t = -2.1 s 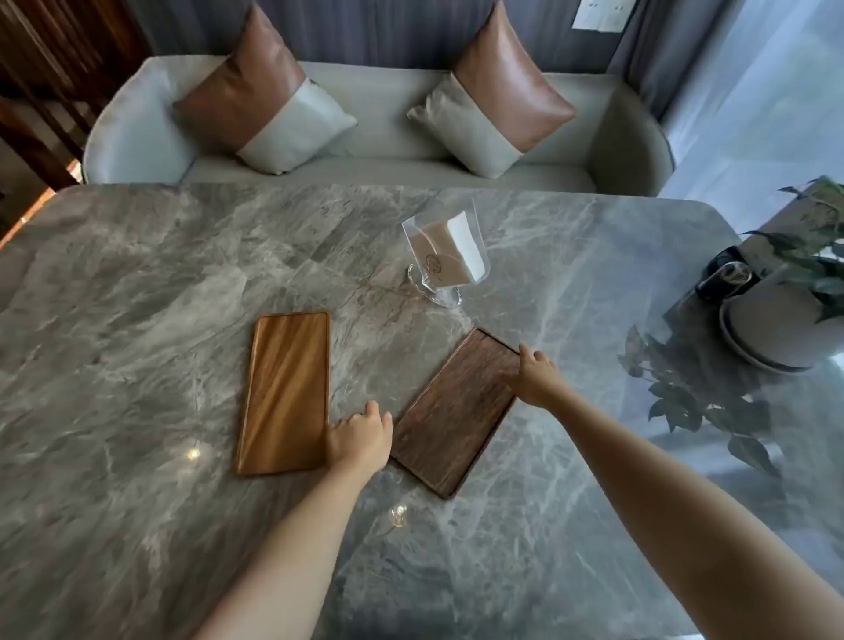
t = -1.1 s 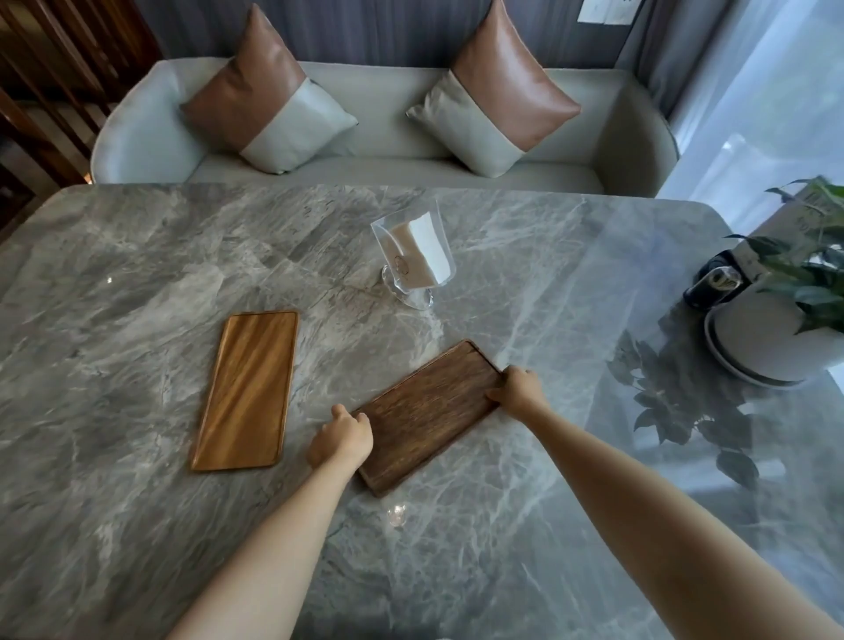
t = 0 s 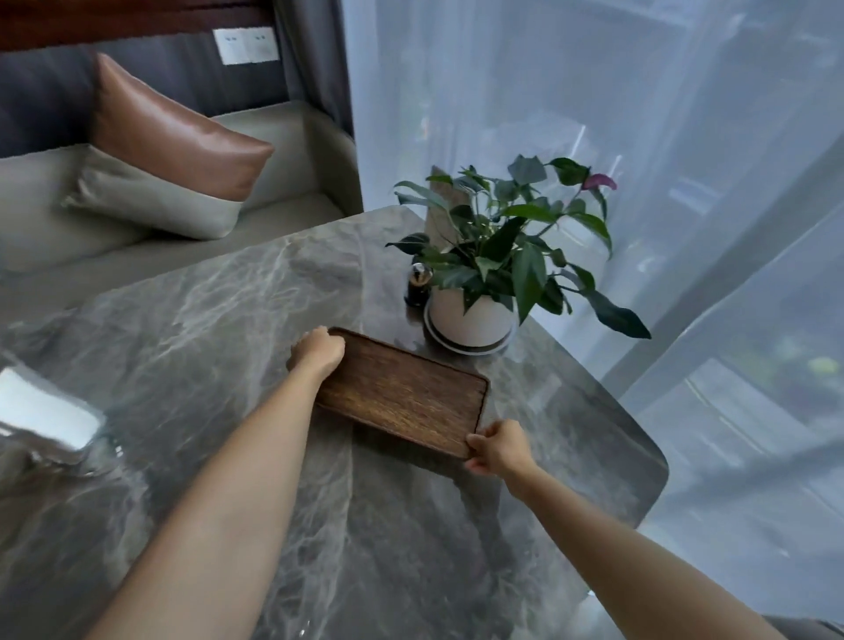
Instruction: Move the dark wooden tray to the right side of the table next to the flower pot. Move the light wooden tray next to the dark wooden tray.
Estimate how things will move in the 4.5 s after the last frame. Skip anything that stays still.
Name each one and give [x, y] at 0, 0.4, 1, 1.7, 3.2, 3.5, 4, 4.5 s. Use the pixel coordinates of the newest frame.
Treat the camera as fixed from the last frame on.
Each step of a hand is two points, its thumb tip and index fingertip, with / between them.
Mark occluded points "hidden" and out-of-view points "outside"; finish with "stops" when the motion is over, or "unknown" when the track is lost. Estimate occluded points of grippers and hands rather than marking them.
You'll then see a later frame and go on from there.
dark wooden tray: [398, 393] [419, 382] [423, 377] [417, 366] stops
left hand: [334, 340]/[326, 335] [373, 319]/[373, 311] [394, 317]/[393, 303] [307, 294]/[289, 251] outside outside outside outside
right hand: [472, 437]/[475, 443] [461, 440]/[467, 441] [450, 430]/[461, 438] [404, 361]/[442, 326] outside outside outside outside

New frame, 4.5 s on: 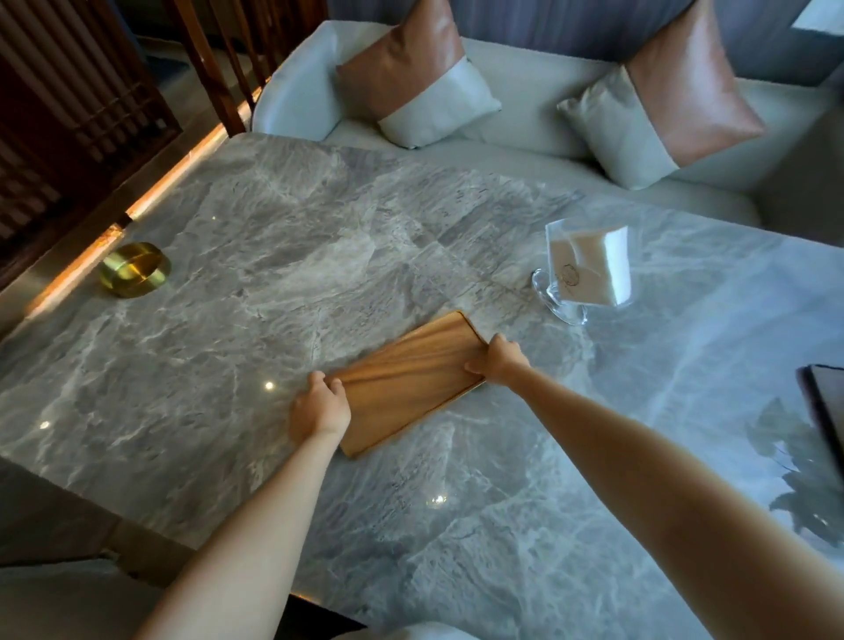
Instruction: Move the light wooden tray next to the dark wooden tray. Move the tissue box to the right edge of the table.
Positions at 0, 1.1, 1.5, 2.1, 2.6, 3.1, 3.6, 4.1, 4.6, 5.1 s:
light wooden tray: [402, 381] [804, 380] [797, 444] [773, 455] [774, 446] [796, 449] [792, 442] stops
clear acrylic tissue box: [587, 269] [587, 269] [587, 269] [587, 269] [587, 269] [587, 269] [587, 269] [587, 269] [588, 269] [603, 284]
left hand: [328, 379]/[319, 381] [807, 271]/[780, 249] [821, 353]/[795, 330] [777, 379]/[761, 359] [781, 378]/[784, 347] [798, 380]/[805, 338] [765, 275]/[782, 222] [579, 226]/[570, 187] [573, 233]/[552, 211] [582, 247]/[554, 225]
right hand: [464, 362]/[493, 349] outside outside [814, 538]/[809, 551] [824, 530]/[798, 535] outside/[829, 532] [843, 314]/outside [619, 265]/[678, 222] [596, 292]/[644, 254] [620, 311]/[659, 270]

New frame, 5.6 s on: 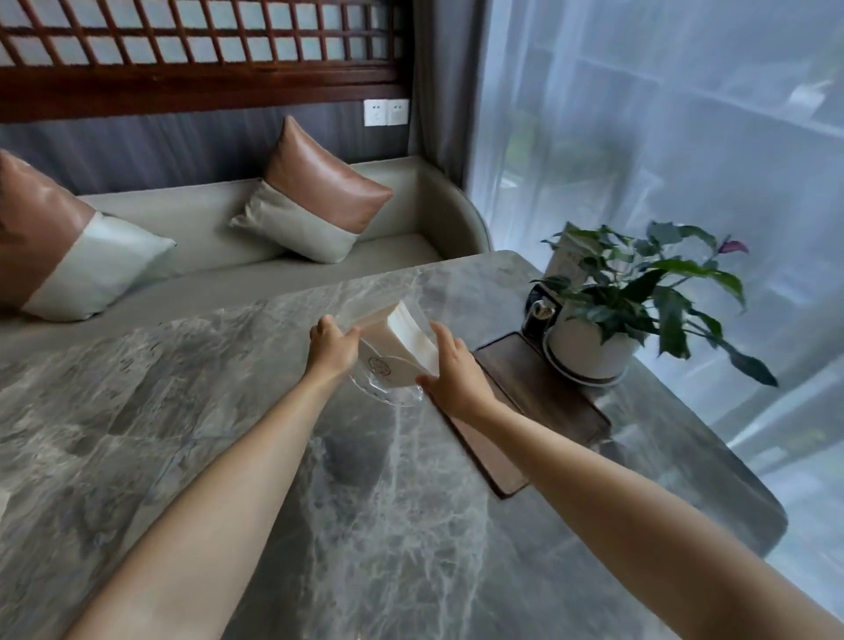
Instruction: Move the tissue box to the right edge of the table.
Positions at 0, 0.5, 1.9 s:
clear acrylic tissue box: [392, 351] [601, 368] [740, 443]
left hand: [356, 324]/[330, 316] [580, 339]/[543, 328] [724, 415]/[686, 392]
right hand: [417, 375]/[431, 319] [642, 401]/[663, 345] [800, 487]/[819, 439]

